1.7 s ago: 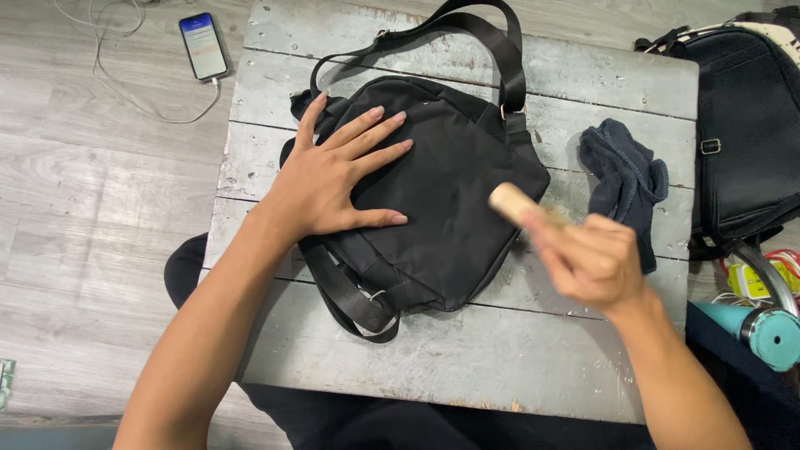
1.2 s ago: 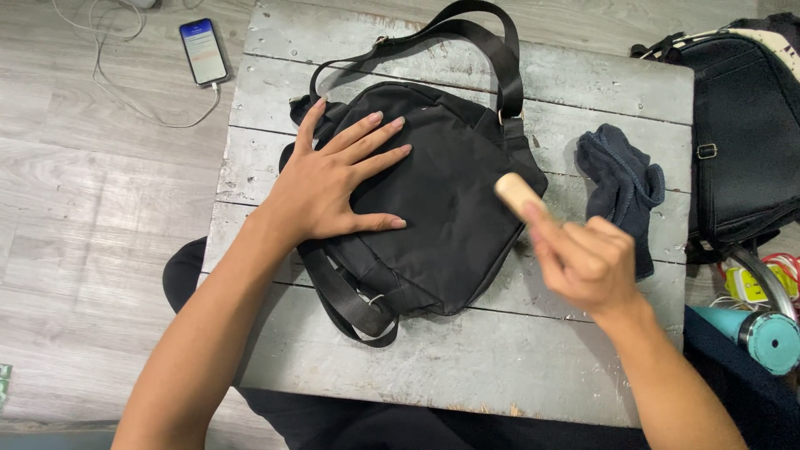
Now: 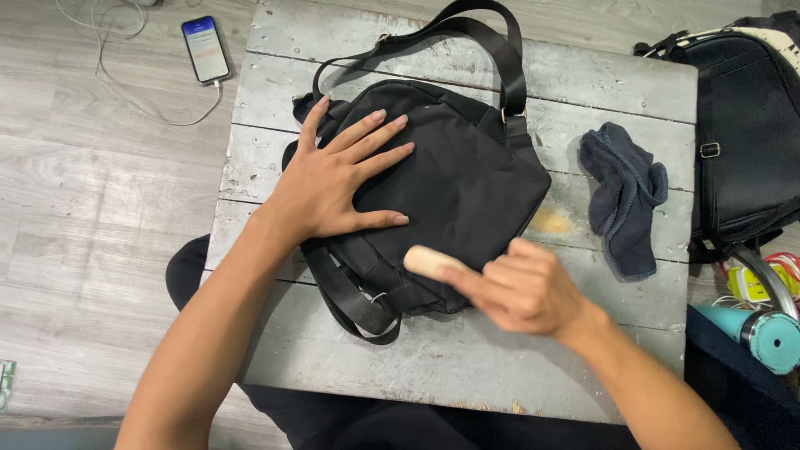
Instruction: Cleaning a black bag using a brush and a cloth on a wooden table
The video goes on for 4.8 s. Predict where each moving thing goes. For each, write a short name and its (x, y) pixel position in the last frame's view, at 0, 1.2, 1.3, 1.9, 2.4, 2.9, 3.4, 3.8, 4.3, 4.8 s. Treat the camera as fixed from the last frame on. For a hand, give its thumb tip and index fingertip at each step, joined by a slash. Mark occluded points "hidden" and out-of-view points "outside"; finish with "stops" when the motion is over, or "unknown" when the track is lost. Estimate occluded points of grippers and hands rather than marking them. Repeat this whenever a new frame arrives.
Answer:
black nylon bag with straps: (428, 196) (427, 196) (426, 195) (427, 196) (427, 195) (423, 199) (476, 226) (479, 226) (485, 221) (485, 221)
wooden brush: (448, 270) (503, 204) (534, 174) (536, 150) (505, 179) (532, 161) (507, 186) (475, 171) (451, 183) (468, 160)
left hand: (405, 222)/(414, 144) (407, 221)/(413, 144) (407, 222)/(413, 144) (408, 222)/(414, 144) (406, 220)/(414, 145) (405, 191)/(390, 123) (402, 187)/(392, 162) (407, 174)/(381, 182) (399, 168)/(386, 186) (398, 171)/(386, 188)
right hand: (467, 278)/(443, 267) (511, 218)/(496, 202) (544, 188)/(535, 168) (549, 171)/(541, 148) (520, 194)/(506, 174) (545, 179)/(535, 158) (518, 211)/(520, 169) (480, 192)/(496, 181) (465, 205)/(477, 194) (476, 187)/(488, 173)

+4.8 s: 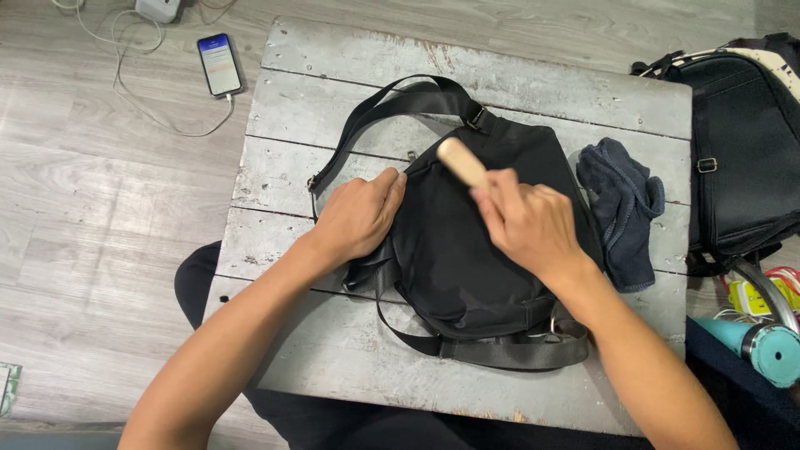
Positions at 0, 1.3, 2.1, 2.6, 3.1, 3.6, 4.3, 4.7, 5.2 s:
black nylon bag with straps: (488, 231) (491, 232) (491, 231) (469, 217) (471, 215) stops
wooden brush: (471, 172) (481, 177) (467, 240) (505, 197) (496, 209) (542, 173) (450, 251) (463, 228) (462, 243)
left hand: (404, 182)/(393, 199) (407, 187)/(394, 201) (407, 180)/(391, 198) (392, 171)/(374, 189) stops
right hand: (479, 198)/(491, 185) (490, 201)/(502, 190) (483, 257)/(497, 250) (515, 217)/(536, 215) (511, 237)/(524, 225) (546, 198)/(563, 188) (465, 260)/(465, 251) (478, 250)/(488, 242) (480, 261)/(487, 253)

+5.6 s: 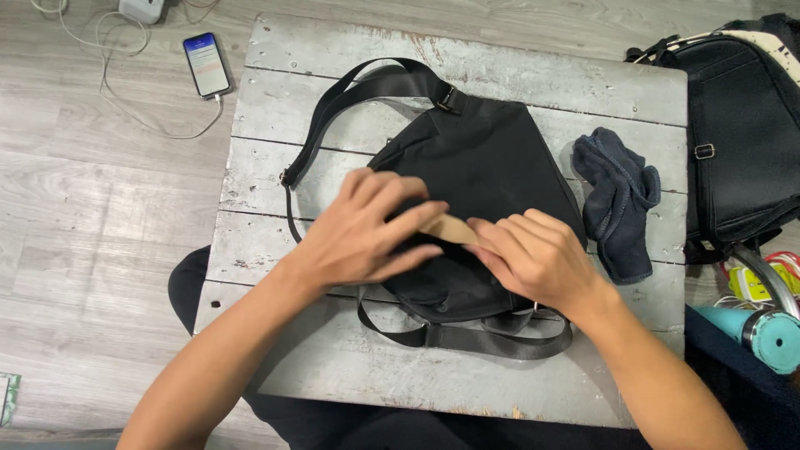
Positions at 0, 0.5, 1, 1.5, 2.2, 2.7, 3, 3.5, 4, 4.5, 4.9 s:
wooden brush: (455, 231) (379, 138) (350, 119) (363, 136) stops
dark blue-grey cloth: (618, 198) (598, 161) (600, 149) (402, 199) (399, 236) (528, 262) (421, 260) (540, 250) (402, 191) (505, 172) (400, 265)
left hand: (440, 248)/(437, 208) (369, 167)/(350, 152) (346, 164)/(361, 152) (374, 168)/(374, 167) (380, 172)/(381, 173) (381, 177)/(371, 179) stops
right hand: (471, 244)/(474, 229) (596, 166)/(618, 127) (603, 161)/(622, 116) (411, 214)/(393, 182) (420, 255)/(392, 236) (541, 261)/(525, 243) (438, 272)/(415, 246) (544, 244)/(548, 238) (411, 195)/(398, 176) (517, 177)/(515, 154) (405, 276)/(393, 255)

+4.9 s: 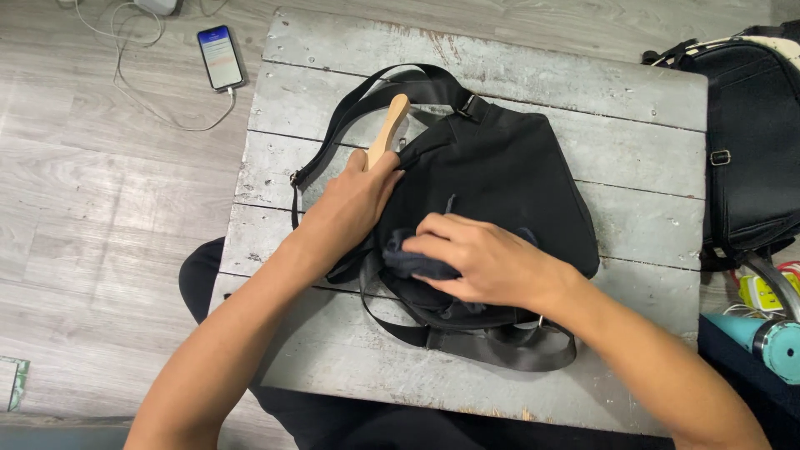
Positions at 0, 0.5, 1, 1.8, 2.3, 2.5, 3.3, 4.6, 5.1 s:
black nylon bag with straps: (482, 217) (479, 216) (483, 218) (479, 218) (483, 215) (486, 214) (484, 214) (499, 210) (497, 211)
wooden brush: (385, 131) (384, 130) (400, 123) (513, 198) (508, 165) (462, 226) (539, 146) (474, 183) (515, 146)
dark blue-grey cloth: (422, 262) (578, 248) (642, 168) stops
left hand: (396, 179)/(391, 173) (403, 176)/(388, 175) (372, 166)/(412, 129) (409, 180)/(405, 141) (401, 185)/(382, 183) (405, 178)/(381, 196) (405, 181)/(389, 199) (413, 187)/(395, 204) (409, 191)/(389, 202)
right hand: (422, 273)/(410, 252) (557, 259)/(547, 234) (603, 148)/(651, 102) (538, 198)/(539, 211) (523, 176)/(535, 163) (482, 245)/(475, 220) (538, 177)/(547, 151) (484, 208)/(503, 207) (518, 175)/(532, 152)

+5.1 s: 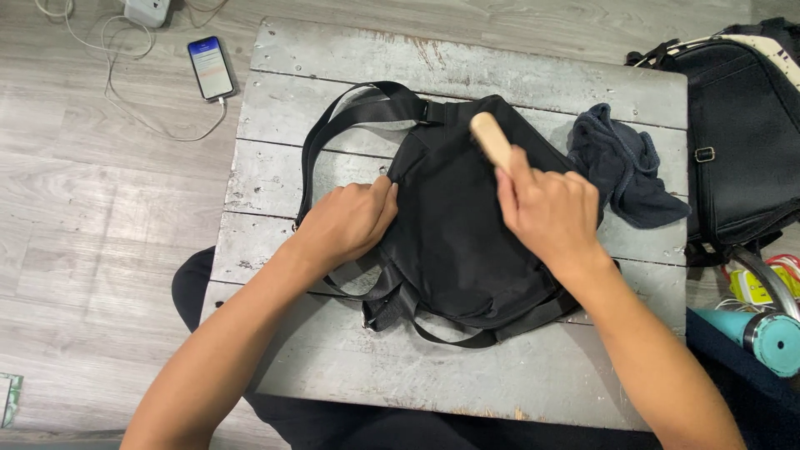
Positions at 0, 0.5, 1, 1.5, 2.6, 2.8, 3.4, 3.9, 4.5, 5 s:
black nylon bag with straps: (484, 214) (482, 212) (485, 211) (485, 212) (484, 212) (484, 211) (470, 201) (463, 193) (459, 186) (457, 183)
wooden brush: (498, 149) (498, 164) (487, 196) (516, 191) (495, 213) (446, 263) (477, 230) (466, 249) (506, 207) (501, 214)
left hand: (395, 196)/(377, 207) (394, 195)/(378, 208) (393, 193)/(379, 207) (395, 192)/(378, 207) (413, 204)/(373, 203) (407, 201)/(377, 205) (386, 181)/(358, 196) (379, 176)/(358, 194) (374, 171)/(353, 193) (371, 169)/(352, 190)
right hand: (501, 177)/(515, 154) (505, 192)/(514, 168) (495, 225)/(505, 206) (523, 221)/(532, 201) (503, 236)/(513, 212) (462, 285)/(455, 247) (494, 250)/(492, 226) (484, 269)/(485, 243) (524, 237)/(526, 209) (519, 243)/(521, 212)

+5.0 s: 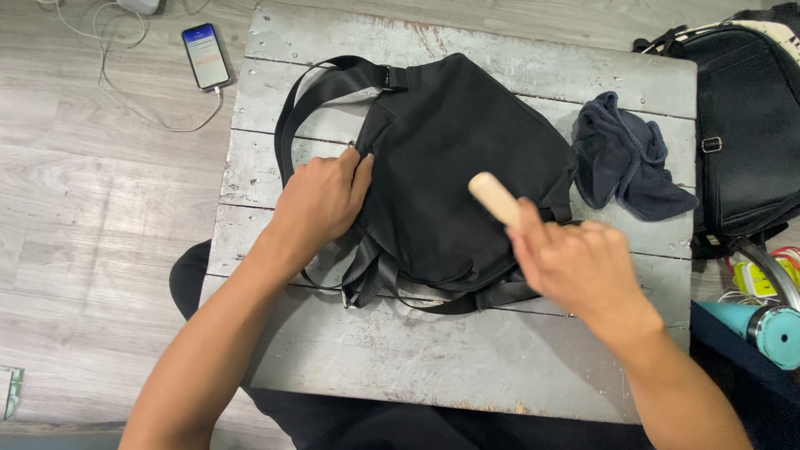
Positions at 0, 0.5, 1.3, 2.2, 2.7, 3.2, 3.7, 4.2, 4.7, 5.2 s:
wooden brush: (504, 206) (537, 180) (455, 265) (483, 219) (484, 216) (472, 222) (483, 210) (482, 211) (509, 183) (482, 202)
right hand: (522, 236)/(524, 203) (543, 202)/(559, 188) (469, 285)/(466, 254) (497, 247)/(503, 237) (499, 242)/(502, 224) (481, 248)/(492, 241) (497, 230)/(510, 209) (491, 233)/(498, 210) (520, 207)/(529, 192) (496, 228)/(501, 206)

